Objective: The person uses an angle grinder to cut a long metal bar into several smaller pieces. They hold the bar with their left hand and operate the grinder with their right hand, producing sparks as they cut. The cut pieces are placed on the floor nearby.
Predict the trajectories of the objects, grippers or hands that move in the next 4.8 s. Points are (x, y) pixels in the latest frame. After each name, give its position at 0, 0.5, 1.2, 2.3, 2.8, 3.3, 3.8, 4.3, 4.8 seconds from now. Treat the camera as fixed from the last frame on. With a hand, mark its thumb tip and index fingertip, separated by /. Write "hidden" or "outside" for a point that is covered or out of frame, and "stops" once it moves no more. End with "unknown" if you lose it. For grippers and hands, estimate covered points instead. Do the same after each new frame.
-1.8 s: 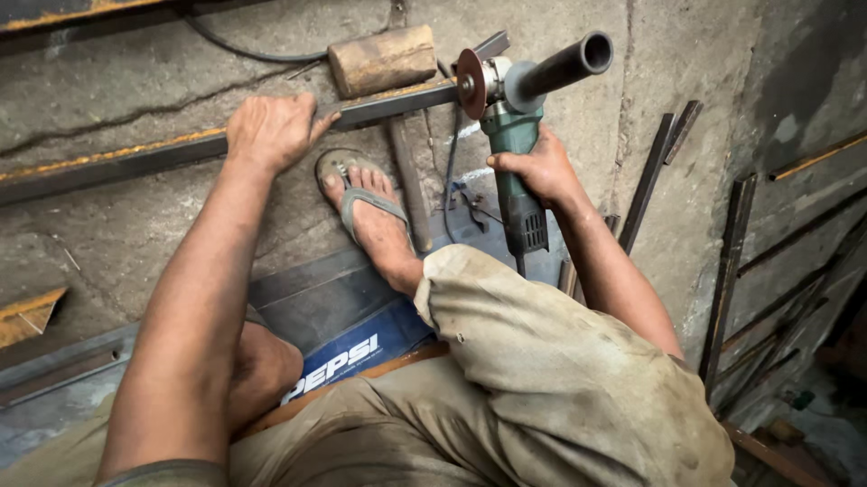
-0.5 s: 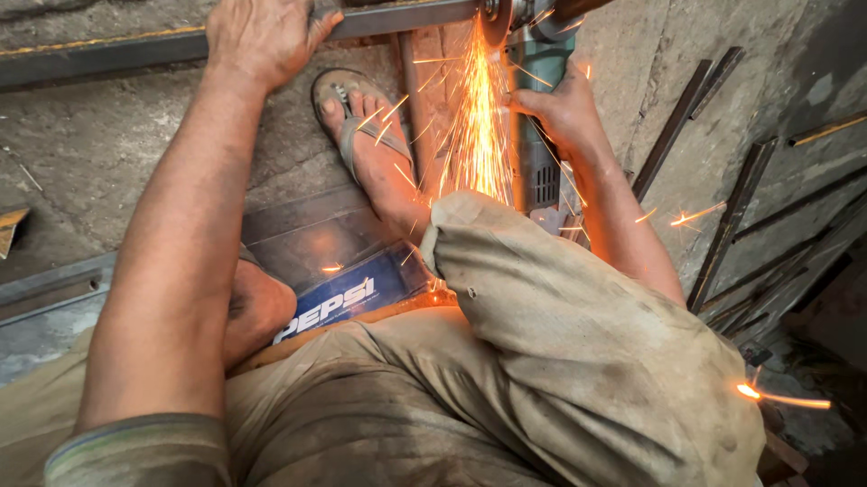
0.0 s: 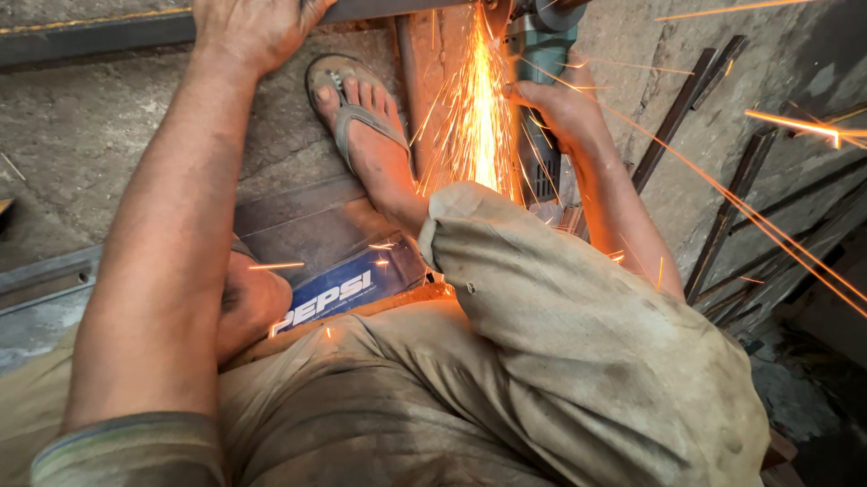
green angle grinder: (542, 65) (535, 79) (542, 72) (549, 46) (548, 59) (536, 82) (537, 118) (541, 114) (540, 108)
long square metal bar: (220, 29) (227, 30) (207, 36) (227, 26) (231, 27) (220, 23) (209, 18) (216, 28) (252, 31)
right hand: (513, 92)/(529, 58) (508, 110)/(527, 74) (517, 94)/(536, 58) (517, 78)/(534, 47) (515, 88)/(536, 59) (513, 111)/(530, 79) (514, 137)/(532, 107) (519, 136)/(535, 105) (515, 130)/(535, 98)

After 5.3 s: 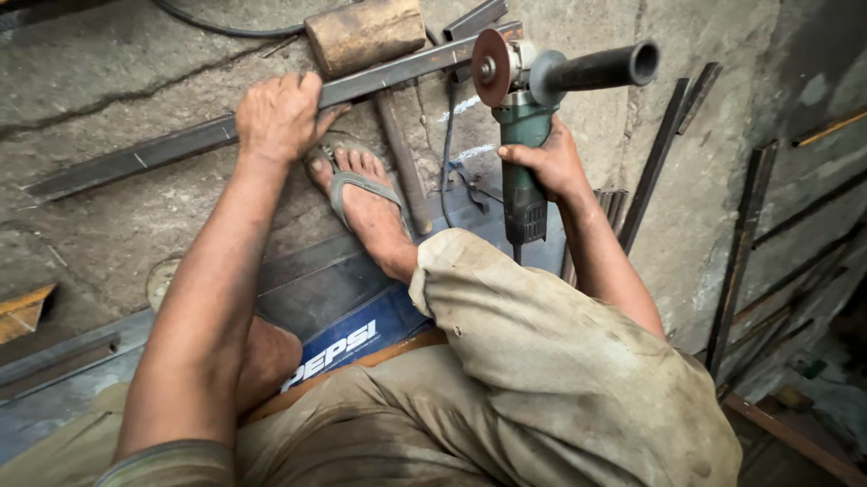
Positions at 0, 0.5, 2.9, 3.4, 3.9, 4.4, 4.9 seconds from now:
green angle grinder: (524, 131) (520, 131) (530, 105) (533, 102) (535, 122) (521, 121) (521, 114)
long square metal bar: (278, 114) (266, 112) (269, 102) (299, 91) (282, 96) (270, 106) (260, 109)
left hand: (348, 109)/(308, 93) (352, 104)/(316, 82) (359, 99)/(332, 77) (367, 94)/(334, 70) (343, 100)/(318, 74) (341, 103)/(306, 79) (352, 104)/(313, 90)
right hand: (505, 151)/(520, 118) (499, 150)/(517, 117) (508, 129)/(520, 98) (510, 130)/(521, 97) (512, 143)/(525, 109) (498, 144)/(515, 108) (497, 139)/(509, 105)

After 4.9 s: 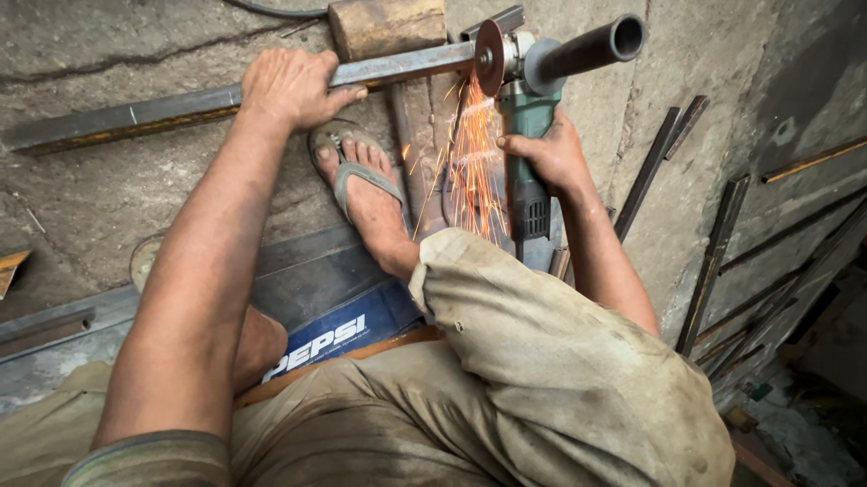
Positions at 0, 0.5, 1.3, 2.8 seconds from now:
green angle grinder: (528, 119) (535, 111) (532, 112) (535, 143)
right hand: (503, 142)/(517, 109) (508, 134)/(522, 104) (506, 134)/(517, 107) (511, 164)/(528, 133)

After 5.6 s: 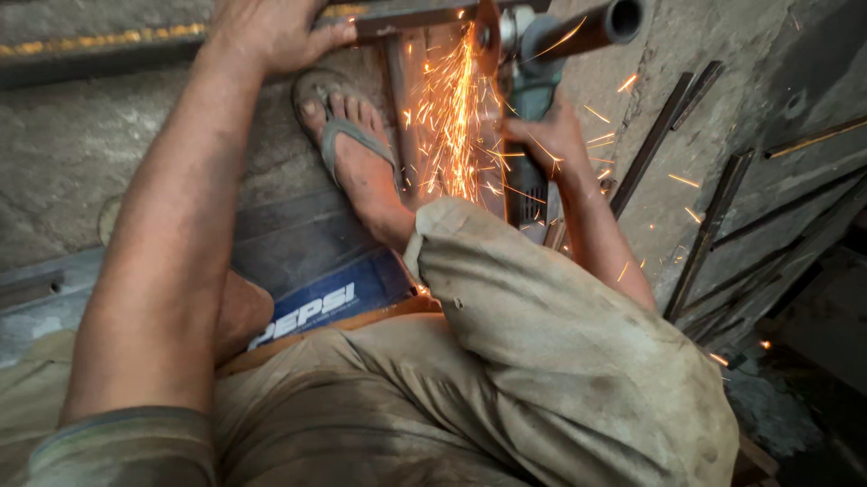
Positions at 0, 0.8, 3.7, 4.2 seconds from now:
green angle grinder: (532, 101) (531, 117) (523, 114) (551, 135)
left hand: (351, 43)/(324, 5) (336, 20)/(294, 6) (341, 25)/(317, 3) (266, 66)/(230, 31)
right hand: (506, 129)/(525, 99) (505, 141)/(528, 104) (497, 132)/(522, 94) (530, 150)/(545, 131)

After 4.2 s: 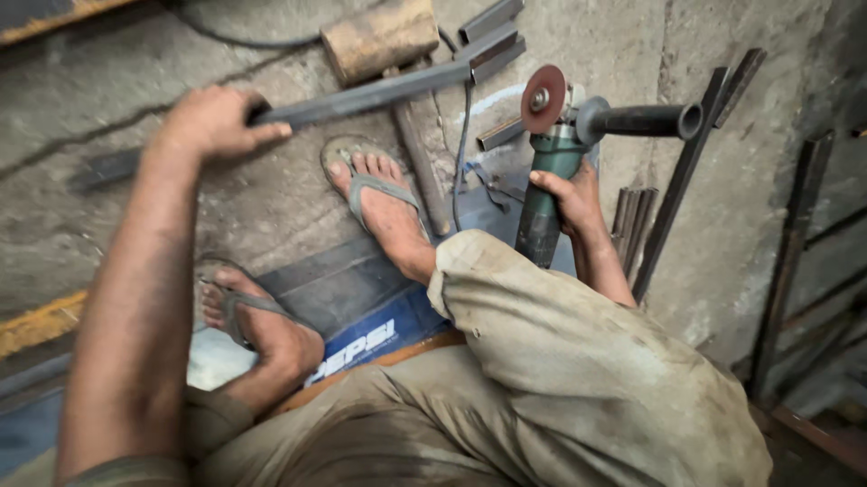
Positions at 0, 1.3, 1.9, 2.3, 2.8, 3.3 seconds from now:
green angle grinder: (554, 158) (542, 156) (534, 134) stops
long square metal bar: (278, 122) (355, 113) (347, 103) (339, 104) stops
left hand: (289, 140)/(259, 116) (351, 134)/(331, 106) (345, 123)/(333, 92) stops
right hand: (536, 175)/(549, 154) (523, 175)/(540, 147) (512, 156)/(529, 117) (511, 157)/(526, 123) stops

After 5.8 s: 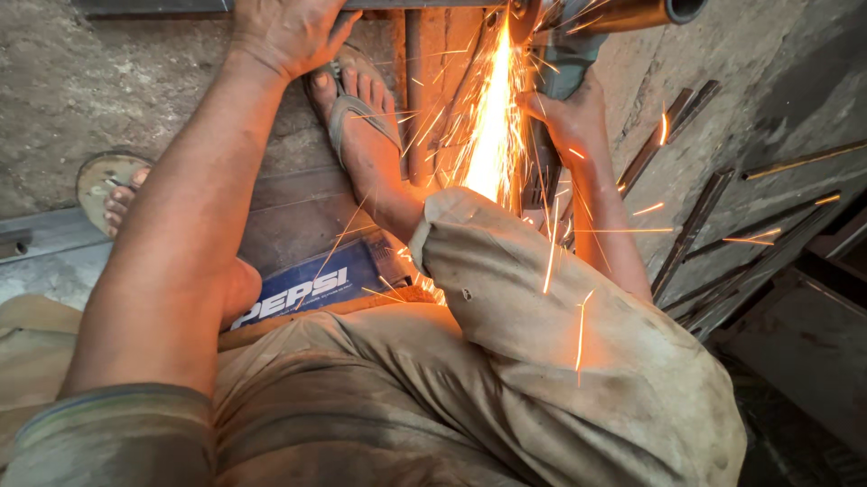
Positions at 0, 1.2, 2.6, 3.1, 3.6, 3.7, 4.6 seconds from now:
green angle grinder: (562, 74) (555, 79) (558, 74) (552, 80) (546, 97) (545, 108) (550, 83)
right hand: (525, 96)/(541, 70) (527, 102)/(550, 66) (524, 103)/(540, 73) (520, 106)/(537, 73) (516, 123)/(532, 96) (517, 130)/(533, 102) (523, 106)/(547, 68)

